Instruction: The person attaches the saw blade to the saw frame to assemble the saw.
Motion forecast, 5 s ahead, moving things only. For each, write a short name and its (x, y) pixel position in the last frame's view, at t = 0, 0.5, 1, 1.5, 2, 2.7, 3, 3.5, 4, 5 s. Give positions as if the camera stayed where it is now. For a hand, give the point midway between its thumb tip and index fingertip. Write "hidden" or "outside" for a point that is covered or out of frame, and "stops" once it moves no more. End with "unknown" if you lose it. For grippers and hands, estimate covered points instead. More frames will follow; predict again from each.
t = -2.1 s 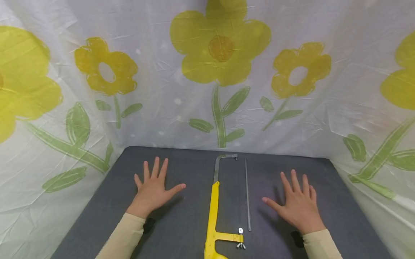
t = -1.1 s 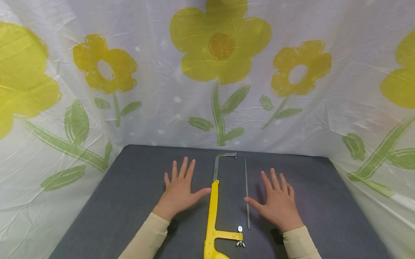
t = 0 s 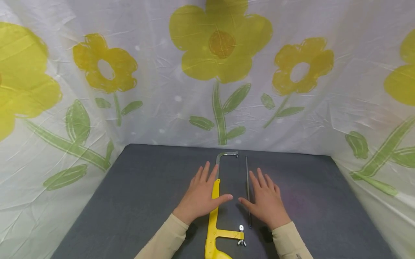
yellow hacksaw frame: (214, 209) (214, 209) (214, 209) (214, 209) (214, 209) (218, 190) (219, 190) stops
left hand: (220, 179) (224, 182) (225, 185) (221, 185) (220, 187) (217, 190) stops
right hand: (241, 186) (238, 188) (237, 190) (238, 191) (240, 192) (244, 197) (245, 199) stops

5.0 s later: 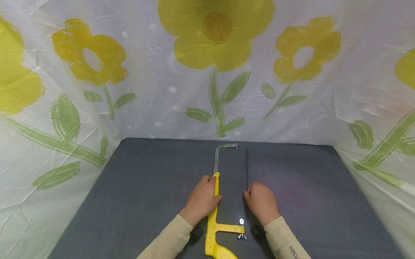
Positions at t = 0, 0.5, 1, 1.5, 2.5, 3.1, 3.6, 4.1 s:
right hand: (244, 195) (244, 191) (247, 186) (246, 187) (244, 186) (241, 187) stops

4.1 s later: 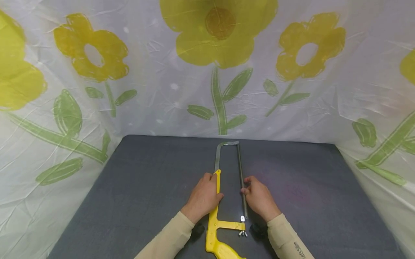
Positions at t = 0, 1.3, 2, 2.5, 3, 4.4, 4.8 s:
left hand: (215, 184) (215, 184) (215, 185) (213, 193) stops
right hand: (240, 185) (239, 185) (238, 185) (239, 190) (239, 222) (236, 235) (237, 234)

